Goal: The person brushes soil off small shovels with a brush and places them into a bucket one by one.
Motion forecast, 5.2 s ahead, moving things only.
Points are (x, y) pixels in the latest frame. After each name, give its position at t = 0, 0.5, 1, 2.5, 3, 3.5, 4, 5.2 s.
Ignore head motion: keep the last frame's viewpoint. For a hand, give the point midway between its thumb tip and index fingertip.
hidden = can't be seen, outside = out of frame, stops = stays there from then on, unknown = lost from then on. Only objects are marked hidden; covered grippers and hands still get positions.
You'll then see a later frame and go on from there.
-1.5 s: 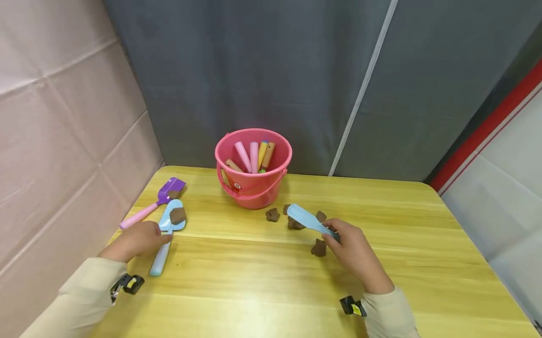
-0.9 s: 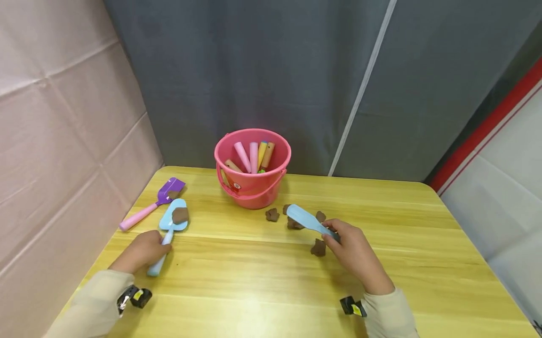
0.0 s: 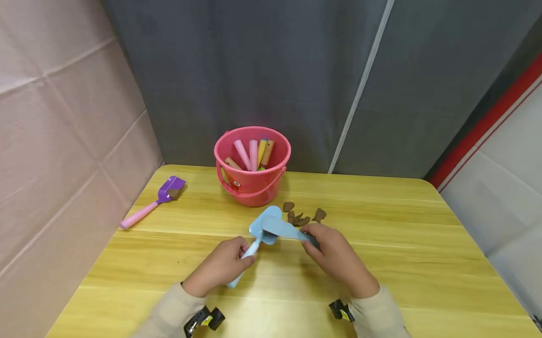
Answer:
blue brush: hidden (292, 232) (293, 229) (293, 230) (292, 228) (293, 225) (319, 208) (310, 209)
light blue shovel: hidden (271, 243) (270, 243) (270, 242) (270, 243) (271, 241) (276, 254) (273, 251)
brown soil clump: hidden (286, 222) (281, 233) (281, 234) (280, 233) (281, 229) (290, 240) (286, 234)

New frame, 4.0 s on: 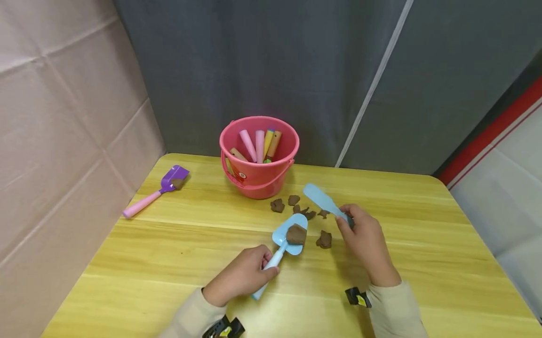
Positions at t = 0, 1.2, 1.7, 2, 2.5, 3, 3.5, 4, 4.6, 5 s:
blue brush: (327, 203) (318, 204) (299, 227) (297, 222) (315, 212) (300, 226) (312, 209) (299, 228) (303, 214) (300, 227)
brown soil clump: (296, 235) (292, 228) (289, 228) (287, 228) (297, 231) (293, 230) (289, 229) stops
right hand: (336, 218) (328, 220) (314, 236) (315, 230) (326, 226) (317, 236) (323, 226) (314, 238) (317, 227) (316, 234)

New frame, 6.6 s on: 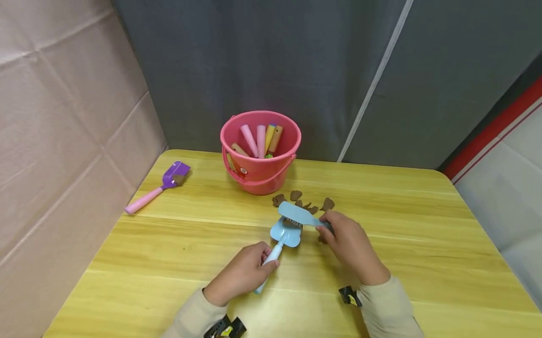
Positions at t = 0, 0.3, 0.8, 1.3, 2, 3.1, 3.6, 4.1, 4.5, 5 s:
blue brush: (303, 217) (314, 205) (300, 228) (299, 221) (325, 204) (301, 215) (293, 223) (297, 219) (304, 209) (294, 221)
light blue shovel: (280, 242) (283, 251) (280, 238) (279, 239) (277, 239) (277, 231) (279, 236) stops
brown soil clump: (292, 223) (297, 231) (292, 216) (301, 253) (318, 318) stops
left hand: (276, 265) (278, 271) (275, 260) (275, 263) (274, 261) (272, 247) (278, 254) stops
right hand: (319, 228) (328, 219) (316, 236) (314, 232) (338, 217) (315, 226) (305, 234) (310, 233) (315, 228) (307, 235)

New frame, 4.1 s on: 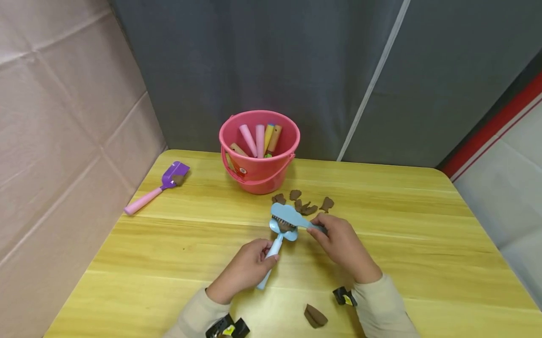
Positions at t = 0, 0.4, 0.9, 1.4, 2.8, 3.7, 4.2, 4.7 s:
blue brush: (296, 219) (303, 209) (293, 221) (296, 219) (300, 218) (301, 211) (295, 217) (313, 204)
left hand: (277, 258) (276, 258) (277, 255) (277, 260) (277, 262) (280, 250) stops
right hand: (309, 232) (314, 227) (306, 234) (309, 233) (312, 231) (315, 223) (309, 227) (323, 219)

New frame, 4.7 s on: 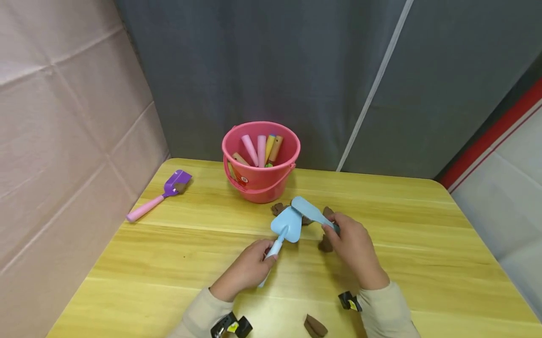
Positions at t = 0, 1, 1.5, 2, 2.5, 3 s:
blue brush: (313, 213) (304, 220) (312, 216) (293, 230) (295, 225) (320, 208)
right hand: (323, 228) (316, 234) (322, 231) (309, 239) (311, 234) (328, 224)

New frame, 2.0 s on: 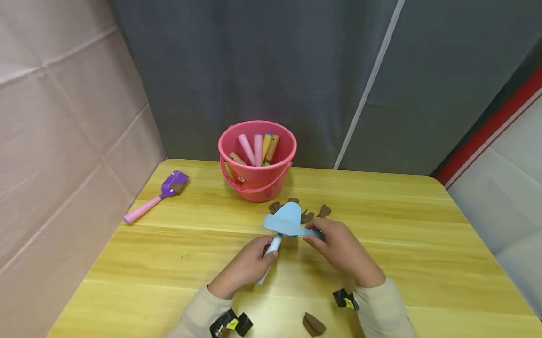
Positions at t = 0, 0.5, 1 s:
blue brush: (290, 228) (292, 224) (317, 206)
right hand: (306, 237) (308, 232) (325, 222)

